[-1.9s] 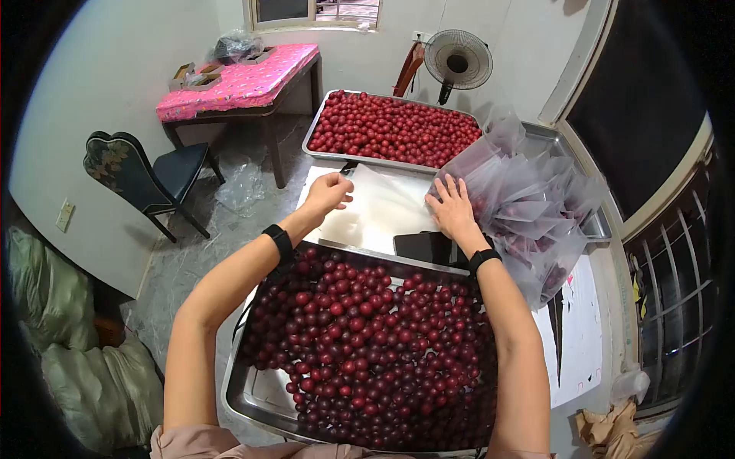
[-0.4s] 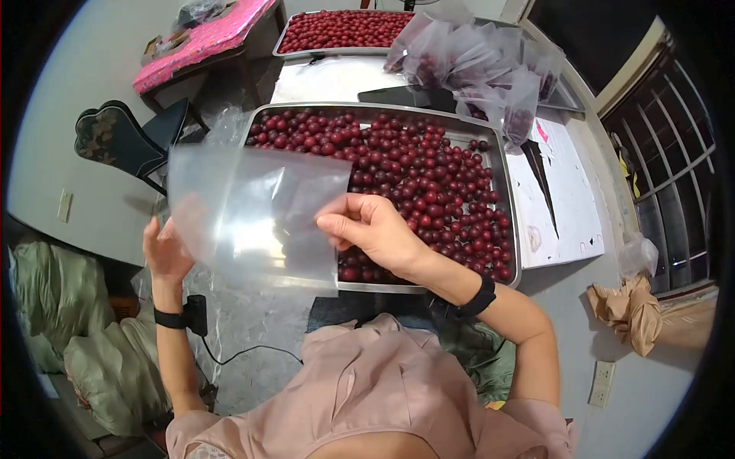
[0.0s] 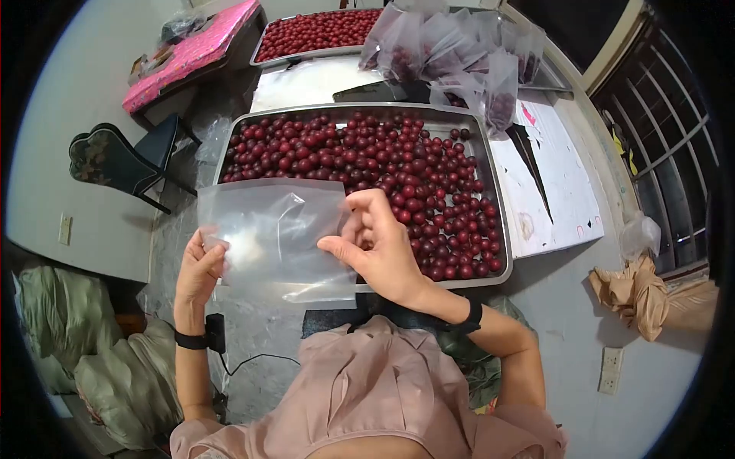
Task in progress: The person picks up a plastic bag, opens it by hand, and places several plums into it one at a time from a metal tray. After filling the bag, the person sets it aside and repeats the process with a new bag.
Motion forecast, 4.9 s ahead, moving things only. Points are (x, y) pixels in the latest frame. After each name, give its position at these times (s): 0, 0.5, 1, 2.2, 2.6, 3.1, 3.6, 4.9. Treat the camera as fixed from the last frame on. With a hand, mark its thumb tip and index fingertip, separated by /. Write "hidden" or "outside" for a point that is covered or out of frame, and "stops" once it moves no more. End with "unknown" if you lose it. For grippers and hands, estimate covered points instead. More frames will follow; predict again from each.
clear plastic bag: (276, 241) (291, 242) (268, 238) (252, 265) (258, 275) (241, 262) (252, 241) (243, 165)
left hand: (223, 246)/(219, 226) (236, 258)/(230, 236) (215, 267)/(208, 247) (203, 292)/(190, 275) (205, 298)/(193, 276) (198, 292)/(186, 280) (212, 264)/(206, 260) (247, 346)/(255, 345)
right hand: (324, 242)/(342, 214) (341, 248)/(361, 213) (333, 261)/(353, 205) (331, 260)/(345, 263) (324, 293)/(330, 272) (320, 270)/(328, 249) (334, 233)/(321, 228) (229, 157)/(232, 132)

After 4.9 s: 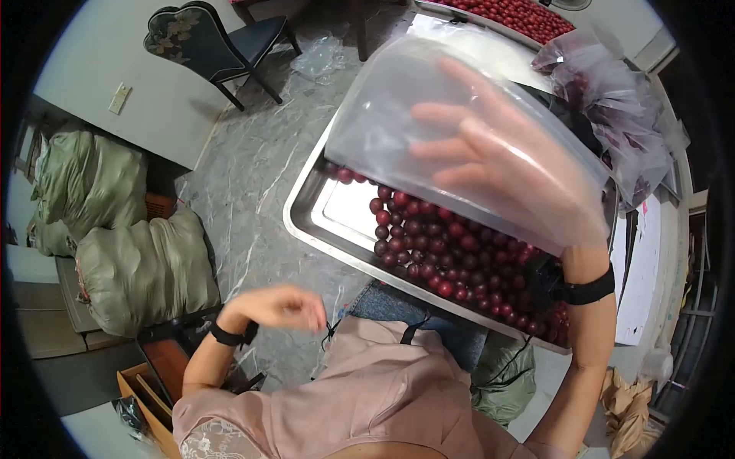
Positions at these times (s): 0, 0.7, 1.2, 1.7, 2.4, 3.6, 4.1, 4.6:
clear plastic bag: (459, 143) (392, 226) (380, 229) (382, 211) (369, 190) (266, 208) stops
left hand: (313, 328)/(320, 327) (302, 398)/(308, 397) (298, 391)/(305, 391) (300, 309)/(304, 295) (368, 254)/(375, 231) (247, 232)/(227, 226) (248, 236)/(229, 232) (251, 234)/(233, 229)
right hand: (463, 129)/(444, 79) (359, 235)/(350, 189) (363, 249)/(344, 211) (351, 225)/(348, 180) (390, 245)/(361, 225) (339, 173)/(328, 166) (340, 189)/(327, 181) (349, 197)/(333, 181)

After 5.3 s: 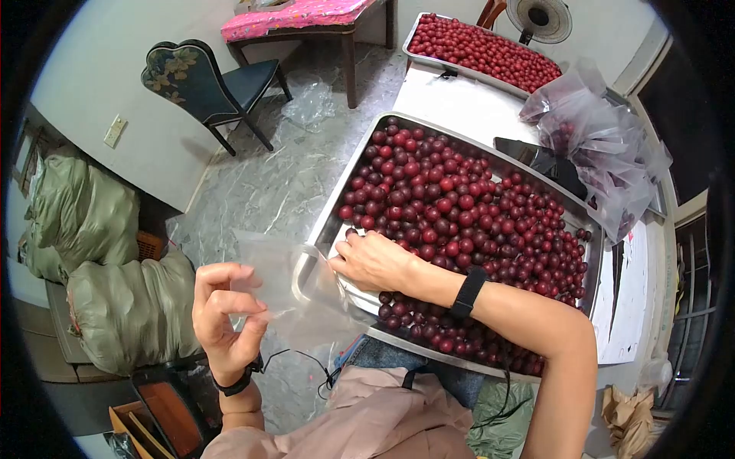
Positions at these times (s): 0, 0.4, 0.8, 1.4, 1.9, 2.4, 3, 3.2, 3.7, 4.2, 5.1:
clear plastic bag: (299, 289) (301, 289) (308, 287) (303, 283) (297, 281) (312, 275) (310, 275) (308, 275) (313, 273) (329, 270) (337, 267)
dark red plum: hidden hidden hidden hidden hidden hidden hidden hidden hidden (472, 214) (510, 215)
left hand: (270, 311)/(255, 307) (276, 310)/(259, 304) (281, 308)/(265, 303) (278, 303)/(263, 295) (279, 304)/(262, 296) (293, 301)/(277, 288) (295, 298)/(276, 283) (292, 297)/(276, 283) (296, 300)/(279, 284) (314, 299)/(297, 284) (319, 294)/(304, 280)
right hand: (347, 271)/(346, 262) (355, 275)/(348, 265) (359, 273)/(339, 260) (474, 224)/(462, 194) (489, 232)/(481, 198) (388, 243)/(373, 228) (355, 252)/(350, 245) (361, 257)/(358, 249) (378, 260)/(371, 244) (476, 229)/(467, 206) (519, 222)/(499, 192)

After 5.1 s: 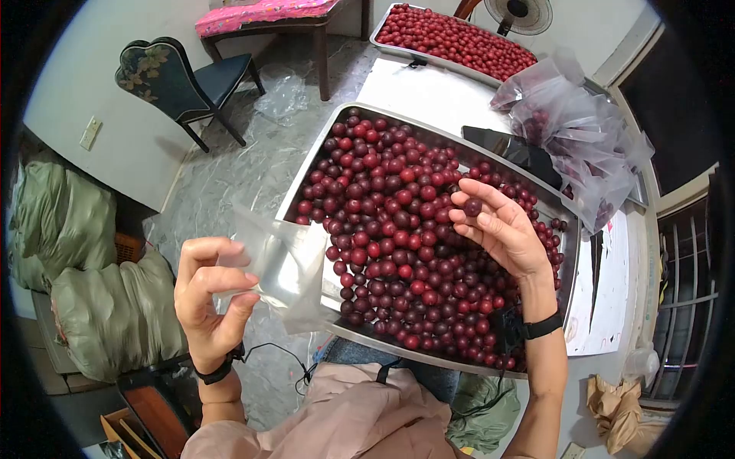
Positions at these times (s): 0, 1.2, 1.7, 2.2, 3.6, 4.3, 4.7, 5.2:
clear plastic bag: (281, 266) (338, 297) (343, 293) (333, 298) (364, 273) (336, 261) (341, 263) (342, 261)
left hand: (264, 294)/(249, 280) (331, 303)/(340, 299) (320, 293)/(334, 285) (323, 289)/(326, 281) (331, 302)/(330, 294) (308, 292)/(297, 283) (315, 294)/(301, 285) (315, 296)/(305, 285)
right hand: (482, 214)/(460, 183) (330, 299)/(326, 288) (333, 297)/(317, 288) (382, 313)/(370, 291) (453, 297)/(444, 279) (351, 319)/(345, 311) (339, 319)/(334, 309) (348, 318)/(326, 312)

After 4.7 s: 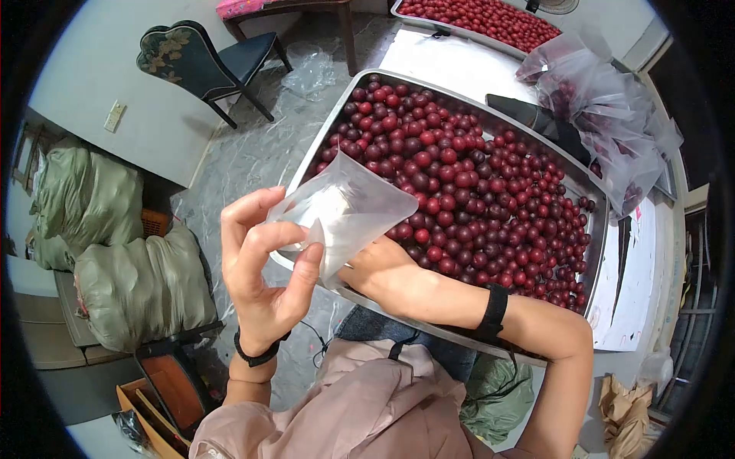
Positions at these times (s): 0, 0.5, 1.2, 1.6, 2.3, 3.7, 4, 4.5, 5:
clear plastic bag: (345, 212) (345, 211) (355, 214) (367, 227) (366, 225) (315, 220) (300, 217) (310, 218) (322, 214)
dark red plum: hidden hidden (420, 282) (422, 244) hidden hidden hidden hidden hidden
left hand: (317, 245)/(300, 233) (317, 248)/(304, 233) (327, 254)/(317, 236) (366, 278)/(363, 264) (370, 282)/(382, 276) (293, 256)/(284, 250) (279, 252)/(263, 245) (294, 259)/(278, 252) (311, 266)/(294, 252)
right hand: (351, 284)/(347, 273) (361, 282)/(338, 275) (425, 298)/(413, 271) (424, 271)/(410, 234) (381, 255)/(381, 253) (448, 266)/(418, 262) (393, 267)/(382, 260) (352, 266)/(350, 260) (441, 251)/(422, 213)

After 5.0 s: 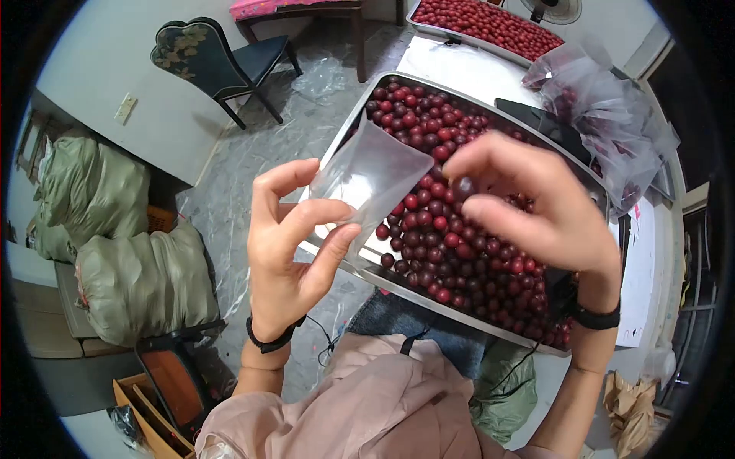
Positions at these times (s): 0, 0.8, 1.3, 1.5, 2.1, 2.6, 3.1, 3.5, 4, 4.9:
clear plastic bag: (367, 181) (379, 191) (354, 184) (364, 175) (354, 165) (364, 173) (372, 181) (359, 190) (351, 216) (340, 184)
dark red plum: (387, 260) (387, 260) (387, 260) (387, 260) (411, 231) (449, 183) hidden hidden hidden hidden
left hand: (355, 229)/(339, 216) (375, 238)/(377, 225) (348, 218)/(348, 203) (349, 215)/(346, 200) (336, 198)/(329, 185) (362, 214)/(356, 198) (388, 226)/(386, 209) (379, 230)/(371, 206) (365, 219)/(358, 203) (314, 209)/(305, 199)
right hand: (475, 210)/(458, 179) (372, 233)/(359, 224) (399, 180)/(387, 176) (440, 234)/(433, 224) (389, 259)/(388, 252) (475, 199)/(456, 161) (389, 224)/(380, 206) (392, 219)/(370, 198) (371, 241)/(346, 220) (455, 207)/(440, 195)

